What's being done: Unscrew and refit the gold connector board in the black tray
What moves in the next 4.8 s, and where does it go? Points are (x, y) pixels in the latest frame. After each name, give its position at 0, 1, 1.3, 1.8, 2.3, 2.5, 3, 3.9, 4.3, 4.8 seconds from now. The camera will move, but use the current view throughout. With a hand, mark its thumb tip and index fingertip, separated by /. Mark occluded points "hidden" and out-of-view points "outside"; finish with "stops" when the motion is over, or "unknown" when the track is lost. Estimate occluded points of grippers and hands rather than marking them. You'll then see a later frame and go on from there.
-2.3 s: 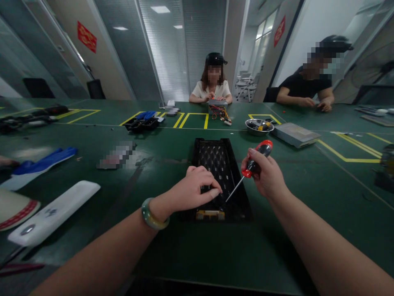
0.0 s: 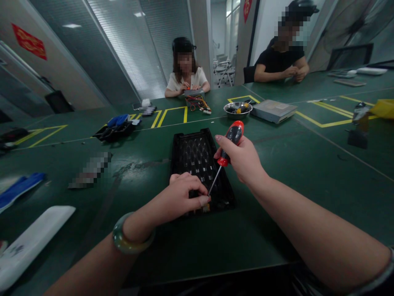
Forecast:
red and black screwdriver: (227, 153) (228, 154) (226, 157) (212, 160) (209, 167) (206, 161) (208, 163) (206, 165) (211, 167) (204, 168)
left hand: (209, 200)/(206, 198) (207, 203)/(207, 200) (207, 204)/(207, 201) (208, 205)/(207, 201) (206, 207)/(206, 201) (206, 208)/(205, 201) (205, 208)/(205, 202) (207, 210)/(205, 201) stops
right hand: (216, 136)/(222, 145) (214, 137)/(219, 146) (212, 140)/(219, 148) (209, 156)/(207, 138) (213, 160)/(197, 151) (197, 168)/(199, 153) (211, 155)/(201, 147) (197, 172)/(203, 147) (213, 160)/(201, 140) (210, 162)/(199, 142)

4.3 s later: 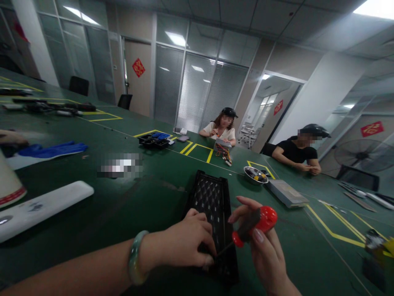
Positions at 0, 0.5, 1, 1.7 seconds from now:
red and black screwdriver: (246, 230) (242, 228) (256, 227) (231, 202)
left hand: (213, 268)/(213, 261) (215, 271)/(214, 260) (214, 269)/(214, 261) (220, 249)/(217, 253)
right hand: (251, 226)/(242, 202) (253, 228)/(241, 204) (272, 222)/(264, 206) (232, 213)/(232, 198)

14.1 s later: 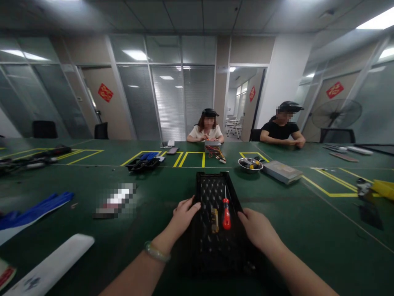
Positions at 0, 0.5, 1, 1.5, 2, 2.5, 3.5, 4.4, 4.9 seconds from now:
gold connector board: (215, 220) (215, 220) (226, 218) (222, 223) (223, 210) (230, 213) (215, 264) (213, 268) (220, 269)
right hand: (241, 211)/(242, 223) (240, 212)/(241, 217) (231, 224)/(226, 217) (229, 229)/(227, 218) (224, 226)/(222, 222) (228, 219)/(228, 218) (224, 262)/(218, 265) (221, 265)/(215, 270) (233, 225)/(222, 221)

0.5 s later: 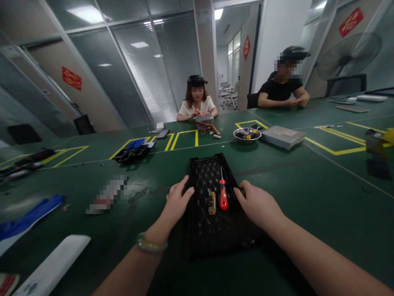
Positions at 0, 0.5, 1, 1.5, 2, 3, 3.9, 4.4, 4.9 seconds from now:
gold connector board: (212, 202) (214, 205) (210, 211) (208, 198) (215, 202) (208, 249) (209, 249) (217, 247) (217, 247)
right hand: (236, 189)/(238, 192) (227, 203)/(221, 196) (225, 208)/(222, 197) (217, 208)/(216, 204) (220, 202)/(220, 200) (220, 242)/(214, 246) (218, 245)/(212, 251) (228, 203)/(217, 201) (234, 201)/(215, 193)

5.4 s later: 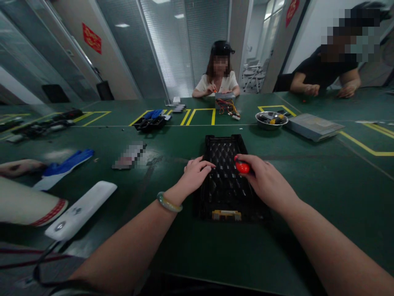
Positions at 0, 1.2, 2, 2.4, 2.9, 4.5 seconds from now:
red and black screwdriver: (241, 166) (255, 167) (246, 175) (245, 176) (245, 177) (249, 184)
left hand: (210, 167)/(214, 167) (206, 162)/(213, 165) (206, 161)/(213, 164) (206, 161)/(213, 164) (210, 163)/(214, 178) (219, 196)/(206, 207)
right hand: (247, 171)/(240, 159) (270, 163)/(267, 155) (259, 156)/(255, 163) (256, 157)/(255, 164) (258, 157)/(254, 162) (249, 186)/(256, 157)

